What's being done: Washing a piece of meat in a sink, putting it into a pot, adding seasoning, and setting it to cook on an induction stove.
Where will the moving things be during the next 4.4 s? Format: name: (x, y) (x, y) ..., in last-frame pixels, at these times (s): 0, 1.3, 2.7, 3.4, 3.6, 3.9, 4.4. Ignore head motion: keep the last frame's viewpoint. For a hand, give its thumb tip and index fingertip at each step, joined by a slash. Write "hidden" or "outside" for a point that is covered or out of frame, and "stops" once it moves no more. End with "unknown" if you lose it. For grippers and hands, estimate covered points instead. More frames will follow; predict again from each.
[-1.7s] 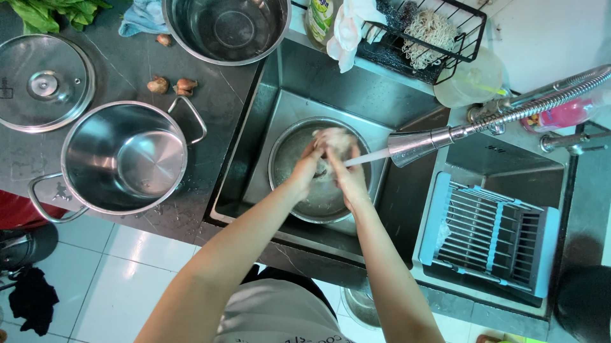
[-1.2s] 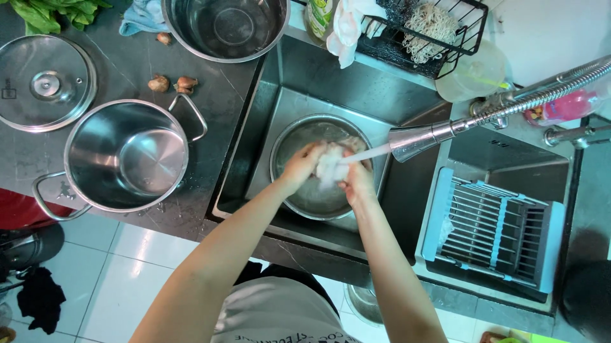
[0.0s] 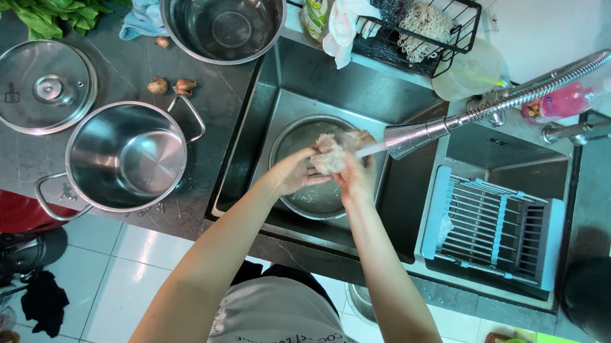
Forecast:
piece of pale meat: (336, 152) (327, 153) (348, 163) (338, 162) (321, 167) (331, 164) (338, 154)
left hand: (316, 150)/(327, 144) (302, 131)/(327, 141) (337, 140)/(342, 141) (320, 141)/(338, 155) (313, 136)/(335, 146) (318, 140)/(337, 151) (313, 138)/(329, 140)
right hand: (347, 148)/(358, 141) (325, 179)/(329, 155) (372, 151)/(376, 140) (335, 155)/(346, 147) (317, 170)/(323, 143) (336, 141)/(336, 130) (357, 149)/(363, 144)

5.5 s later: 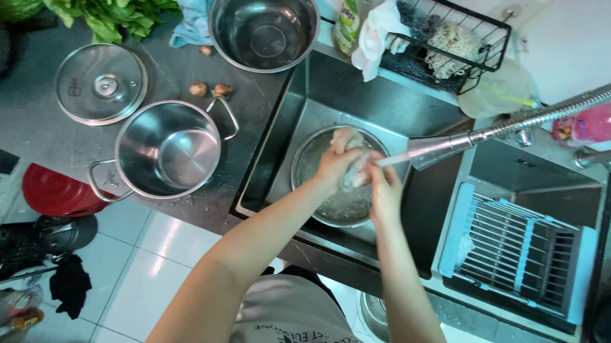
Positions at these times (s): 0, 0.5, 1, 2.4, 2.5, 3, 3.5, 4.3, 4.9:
piece of pale meat: (351, 157) (278, 125) (204, 161) (196, 158) stops
steel pot with two handles: (168, 150) (168, 150) (168, 150) (168, 150) (168, 150) (168, 150) (168, 150) (168, 150) (233, 177)
shallow steel bowl: (342, 176) (342, 176) (342, 176) (356, 166) (351, 161) (348, 153) (358, 157) (363, 158) (392, 152)
left hand: (360, 151)/(360, 142) (294, 142)/(280, 113) (206, 182)/(200, 153) (290, 171)/(290, 162) (285, 170)/(287, 161) (281, 174)/(282, 162) (287, 177)/(289, 166) (150, 155)/(124, 137) (193, 190)/(188, 200)
right hand: (373, 164)/(374, 153) (355, 185)/(351, 181) (338, 180)/(337, 176) (371, 204)/(374, 207) (373, 203)/(376, 204) (386, 179)/(387, 178) (400, 179)/(405, 186) (417, 176)/(418, 179) (489, 174)/(512, 159)

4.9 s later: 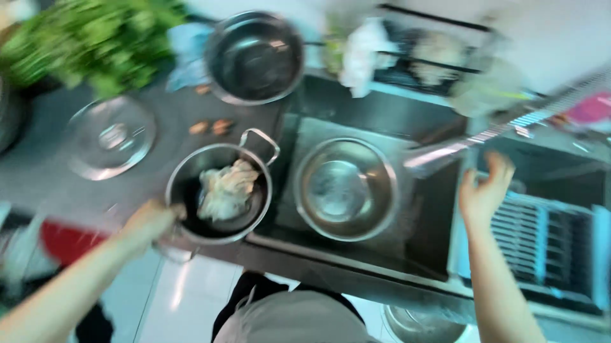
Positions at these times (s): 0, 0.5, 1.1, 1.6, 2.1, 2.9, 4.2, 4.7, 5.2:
piece of pale meat: (227, 191) (227, 191) (227, 191) (227, 191) (227, 191) (227, 191) (314, 186) (566, 217) (566, 217)
steel pot with two handles: (219, 193) (321, 184) (343, 196) (337, 188) (341, 192) (333, 177) (316, 202) (466, 237) (562, 213)
left hand: (183, 211)/(179, 221) (288, 192)/(288, 199) (315, 205)/(313, 213) (306, 193)/(300, 195) (311, 198)/(309, 199) (302, 187)/(293, 172) (283, 207)/(284, 203) (437, 236)/(430, 234) (544, 215)/(533, 213)
right hand: (468, 171)/(487, 155) (477, 137)/(515, 116) (397, 172)/(402, 141) (397, 183)/(416, 142) (490, 126)/(483, 122) (333, 200)/(343, 183) (330, 209)/(332, 197) (521, 330)/(534, 324) (543, 267)/(551, 261)

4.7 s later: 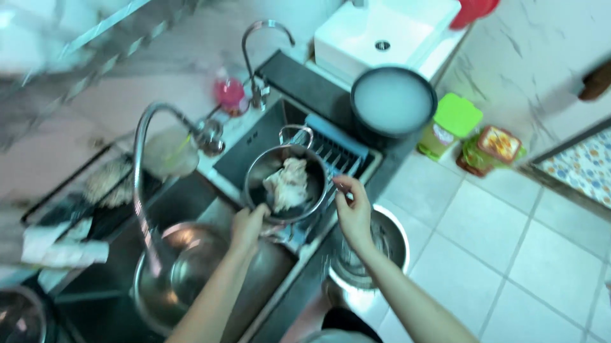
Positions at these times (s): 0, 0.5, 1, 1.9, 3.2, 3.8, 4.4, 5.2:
piece of pale meat: (286, 185) (286, 185) (286, 185) (308, 84) (314, 99) stops
steel pot with two handles: (285, 183) (315, 96) stops
left hand: (267, 210)/(269, 211) (306, 112)/(306, 116) (278, 100)/(273, 86) (266, 191)/(264, 183) (267, 198)/(265, 187) (282, 166)/(277, 152) (306, 119)/(303, 134) (307, 117)/(307, 132)
right hand: (337, 190)/(334, 180) (327, 138)/(325, 131) (319, 132)/(313, 127) (307, 93)/(322, 91) (305, 123)/(309, 107) (334, 76)/(340, 70) (346, 79)/(348, 76) (348, 77)/(348, 73)

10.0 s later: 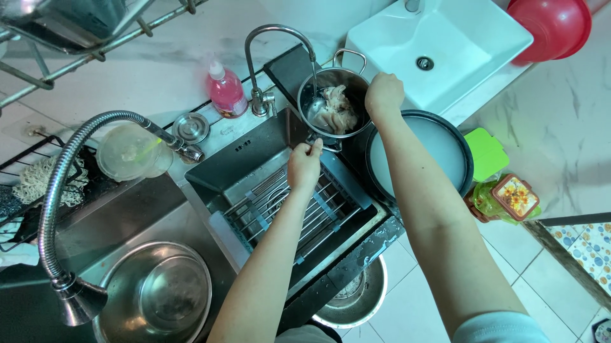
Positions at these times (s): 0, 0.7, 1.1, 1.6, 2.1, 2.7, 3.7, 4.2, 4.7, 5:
left hand: (321, 140)/(319, 156) (319, 141)/(317, 156) (320, 140)/(317, 156) (320, 140)/(318, 156) (320, 141)/(317, 156) (320, 140)/(316, 155) (320, 141)/(317, 156) (272, 113)/(267, 122) (298, 108)/(262, 109) (299, 116)/(261, 110)

